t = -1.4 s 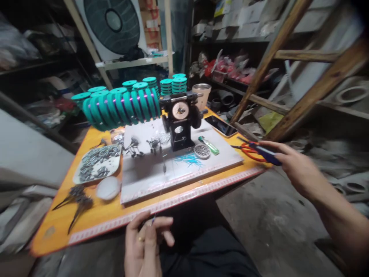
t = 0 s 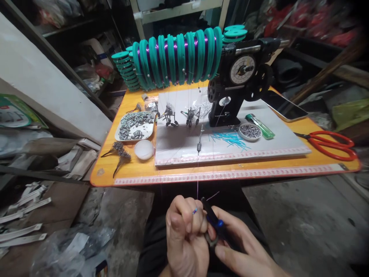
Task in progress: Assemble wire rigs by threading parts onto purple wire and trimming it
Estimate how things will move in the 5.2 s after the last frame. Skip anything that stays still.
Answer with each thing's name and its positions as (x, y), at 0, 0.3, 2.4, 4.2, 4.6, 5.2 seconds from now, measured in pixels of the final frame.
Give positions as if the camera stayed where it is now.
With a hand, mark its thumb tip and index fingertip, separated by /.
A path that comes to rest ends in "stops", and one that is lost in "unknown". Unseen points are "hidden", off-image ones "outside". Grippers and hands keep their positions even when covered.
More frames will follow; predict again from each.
blue-handled pliers: (216, 221) (213, 218) (352, 109) (335, 133) (315, 141) (315, 141)
red-handled scissors: (326, 143) (326, 143) (326, 143) hidden (345, 142) outside
thin purple wire rig: (198, 199) (197, 199) (204, 174) hidden hidden hidden
left hand: (171, 216)/(187, 236) (177, 212)/(188, 230) unknown
right hand: (215, 247)/(207, 239) (213, 239)/(205, 227) (207, 178)/(191, 151) (322, 129)/(307, 123) (339, 139)/(330, 125) outside

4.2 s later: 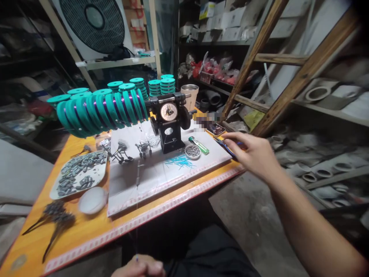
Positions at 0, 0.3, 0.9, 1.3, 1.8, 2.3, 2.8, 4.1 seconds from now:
red-handled scissors: hidden (244, 148) (267, 158) (236, 231) (185, 261) (186, 259) (229, 161) (230, 147)
thin purple wire rig: hidden hidden hidden (161, 236) (158, 238) (159, 238) (141, 238) (158, 217)
right hand: (224, 147)/(218, 143) (241, 147)/(235, 137) (272, 159)/(262, 144) (224, 229)/(213, 211) outside/(171, 240) (171, 269)/(170, 240) (228, 164)/(226, 151) (208, 244)/(164, 190)

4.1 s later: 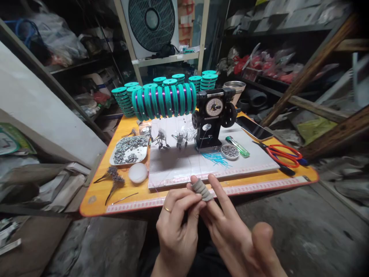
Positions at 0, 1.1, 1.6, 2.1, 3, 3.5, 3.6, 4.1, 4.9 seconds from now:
green lighter: (238, 147) (238, 147) (238, 147) (238, 147) (238, 147) (238, 147) (238, 147) (238, 147) (259, 144)
thin purple wire rig: (202, 197) hidden hidden hidden (219, 195) (216, 210) (215, 211) (227, 213) (212, 196)
small light-blue tube: hidden hidden hidden hidden (227, 195) (220, 207) (219, 209) hidden hidden
left hand: (199, 205)/(205, 200) (178, 201)/(181, 195) (205, 220)/(218, 226) unknown
right hand: (264, 232)/(210, 175) (184, 133)/(183, 138) (192, 178)/(184, 178) unknown

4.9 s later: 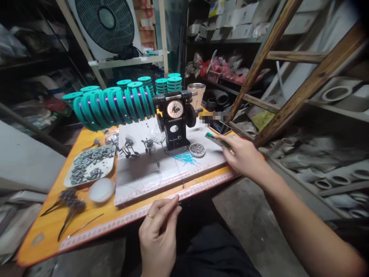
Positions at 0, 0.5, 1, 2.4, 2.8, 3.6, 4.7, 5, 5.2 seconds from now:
green lighter: (218, 141) (209, 218) (202, 223) (204, 146) stops
thin purple wire rig: (179, 199) (191, 216) (194, 217) (176, 208) (169, 208) (173, 214) (175, 217) stops
small light-blue tube: hidden (193, 214) (196, 215) hidden hidden (176, 212) (181, 209) (179, 212) (179, 212)
left hand: (177, 209)/(179, 200) (185, 222)/(188, 222) (187, 224)/(193, 228) (176, 214)/(175, 211) (167, 208)/(170, 214) (171, 216)/(169, 219) (174, 220)/(173, 222) stops
right hand: (221, 151)/(215, 143) (206, 197)/(212, 235) (200, 201)/(205, 237) (182, 210)/(169, 189) (172, 214)/(168, 206) (176, 211)/(177, 208) (176, 214)/(177, 216) (175, 217)/(175, 219) (174, 217)/(174, 221)

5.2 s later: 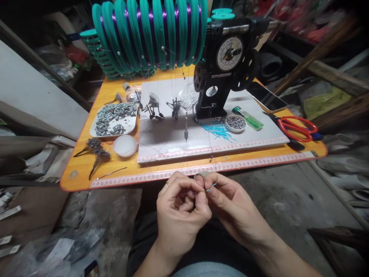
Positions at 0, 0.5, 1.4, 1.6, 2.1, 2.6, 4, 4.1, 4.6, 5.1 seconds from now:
thin purple wire rig: (206, 191) (205, 191) (206, 189) (207, 186) (203, 187) (205, 188) (201, 180) (201, 180) (204, 184) (204, 189)
small light-blue tube: (214, 185) (212, 186) (213, 182) (216, 182) (217, 181) (218, 184) (204, 179) (204, 179) (206, 184) (207, 187)
left hand: (202, 192)/(201, 194) (202, 191)/(202, 195) (203, 192)/(204, 193) (200, 195)/(205, 182) (197, 193)/(200, 189) (199, 192)/(203, 194) (198, 184)/(199, 182) (197, 184)/(199, 182) (199, 188)/(202, 186) (200, 192)/(203, 190)
right hand: (207, 188)/(206, 192) (206, 188)/(205, 192) (207, 187)/(207, 190) (208, 186)/(209, 188) (211, 186)/(210, 186) (209, 188)/(209, 188) (236, 119)/(234, 121) (237, 118)/(235, 121) (224, 174)/(222, 173) (222, 182)/(219, 181)

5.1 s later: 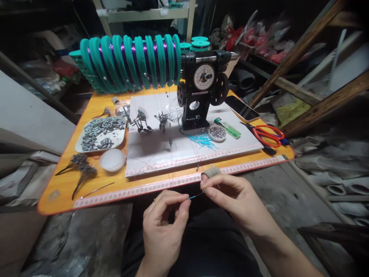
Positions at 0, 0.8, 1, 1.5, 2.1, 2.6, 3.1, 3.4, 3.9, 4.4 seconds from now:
thin purple wire rig: (190, 199) (192, 199) (192, 200) (191, 180) (179, 182) (173, 183) (176, 182) (180, 181) (176, 182) (173, 182)
left hand: (187, 203)/(189, 200) (188, 202)/(192, 199) (187, 204)/(191, 202) (183, 184)/(189, 183) (171, 185)/(175, 183) (167, 187)/(171, 186) (169, 186)/(173, 185) (172, 185)/(176, 184) (167, 186)/(172, 185) (165, 187)/(171, 185)
right hand: (205, 191)/(202, 190) (207, 199)/(201, 183) (205, 197)/(201, 195) (224, 174)/(220, 170) (196, 197)/(190, 178) (186, 201)/(179, 180) (207, 195)/(202, 173) (211, 194)/(207, 173) stops

